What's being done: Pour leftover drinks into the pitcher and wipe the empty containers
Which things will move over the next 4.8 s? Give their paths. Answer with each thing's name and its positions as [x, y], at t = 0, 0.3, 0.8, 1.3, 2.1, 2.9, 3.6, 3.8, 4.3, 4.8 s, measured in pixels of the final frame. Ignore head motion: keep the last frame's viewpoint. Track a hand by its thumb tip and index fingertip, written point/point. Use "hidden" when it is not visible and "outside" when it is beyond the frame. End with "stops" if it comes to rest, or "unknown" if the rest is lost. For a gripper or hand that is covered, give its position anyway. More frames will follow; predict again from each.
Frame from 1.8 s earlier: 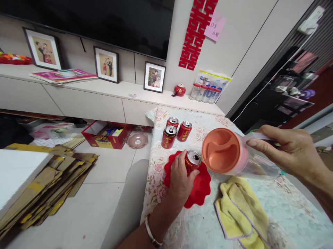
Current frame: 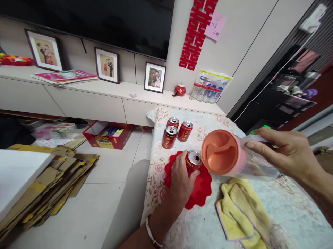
clear pitcher with orange lid: [237, 155] [236, 156] [232, 157] [236, 147] [227, 148] [231, 147] stops
red drink can: [193, 163] [192, 162] [192, 163] [193, 163] [192, 163] [191, 163] [187, 161] [183, 157] [193, 169] [201, 181]
yellow cloth: [243, 214] [243, 214] [243, 214] [243, 214] [243, 214] [243, 214] [243, 204] [252, 214] [268, 201] [238, 185]
left hand: [192, 170]/[187, 152] [193, 170]/[187, 152] [193, 170]/[187, 152] [194, 170]/[187, 152] [193, 169]/[186, 151] [194, 168]/[185, 150] [193, 165]/[183, 148] [191, 163]/[180, 145] [203, 176]/[189, 154] [218, 191]/[200, 162]
right hand: [245, 144]/[255, 150] [245, 145]/[256, 150] [242, 145]/[252, 152] [265, 133]/[269, 147] [264, 147]/[255, 154] [261, 154]/[257, 153] [241, 207]/[238, 193] [253, 209]/[253, 197] [257, 190]/[254, 173] [220, 191]/[223, 168]

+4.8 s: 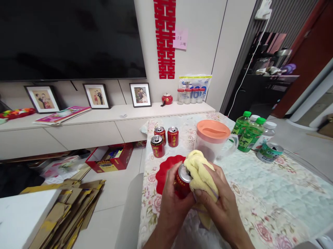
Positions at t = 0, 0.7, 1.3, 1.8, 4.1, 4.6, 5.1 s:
red drink can: [183, 181] [202, 195] [187, 169] [190, 171] [187, 173] [191, 180] [189, 180]
yellow cloth: [201, 177] [218, 187] [202, 193] [204, 200] [205, 183] [210, 179] [202, 195]
left hand: [198, 187]/[182, 164] [211, 204]/[198, 174] [200, 176]/[180, 151] [201, 179]/[182, 153] [195, 178]/[179, 158] [199, 187]/[187, 162] [198, 187]/[180, 161]
right hand: [197, 186]/[197, 164] [211, 177]/[208, 164] [201, 173]/[197, 162] [206, 171]/[187, 170] [202, 181]/[196, 169] [210, 195]/[207, 168] [208, 171]/[191, 165]

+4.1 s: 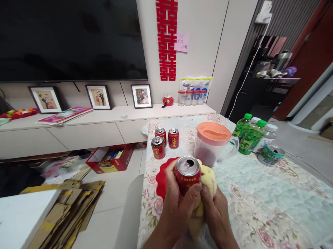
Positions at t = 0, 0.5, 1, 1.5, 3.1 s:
red drink can: [187, 176] [192, 182] [190, 182] [183, 179] [190, 188]
yellow cloth: [206, 185] [210, 181] [202, 198] [202, 186] [208, 191]
left hand: [196, 180]/[179, 160] [200, 190]/[188, 164] [199, 189]/[180, 163] [193, 182]/[178, 165] [191, 196]/[181, 170]
right hand: [203, 183]/[197, 171] [211, 198]/[208, 170] [209, 174]/[192, 167] [193, 200]/[201, 174] [209, 198]/[204, 173]

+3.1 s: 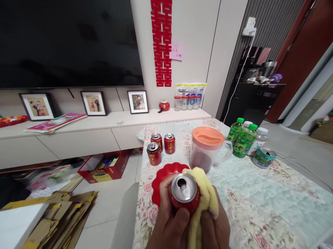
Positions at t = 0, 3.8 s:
red drink can: [185, 195] [174, 192]
yellow cloth: [203, 197] [195, 213]
left hand: [186, 203]/[177, 176] [192, 205]/[169, 178]
right hand: [204, 205]/[199, 179] [194, 191]/[181, 200]

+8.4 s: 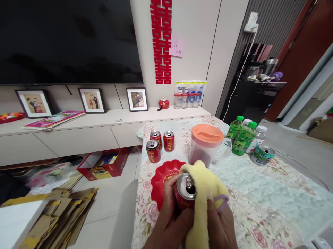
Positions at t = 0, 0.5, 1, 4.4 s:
red drink can: [186, 192] [171, 173] [184, 185] [173, 183]
yellow cloth: [206, 194] [186, 195] [201, 197] [192, 200]
left hand: [195, 206]/[185, 174] [178, 178]/[165, 161] [191, 195]/[183, 169] [183, 192]/[169, 173]
right hand: [204, 196]/[196, 177] [188, 196]/[192, 172] [202, 191]/[195, 175] [194, 194]/[191, 175]

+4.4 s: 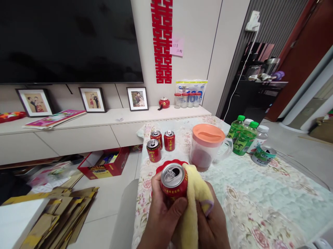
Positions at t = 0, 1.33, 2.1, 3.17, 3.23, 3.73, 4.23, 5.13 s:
red drink can: [174, 183] [172, 186] [170, 184] [176, 169] [177, 168] [178, 174] [180, 177] [205, 179]
yellow cloth: [194, 201] hidden [193, 203] [209, 185] [209, 186] [211, 185] [204, 183] [215, 197]
left hand: [185, 192]/[170, 173] [175, 195]/[165, 169] [170, 188]/[164, 167] [180, 168]/[170, 158] [181, 167]/[170, 157] [183, 176]/[171, 163] [186, 182]/[174, 166] [184, 184]/[182, 169]

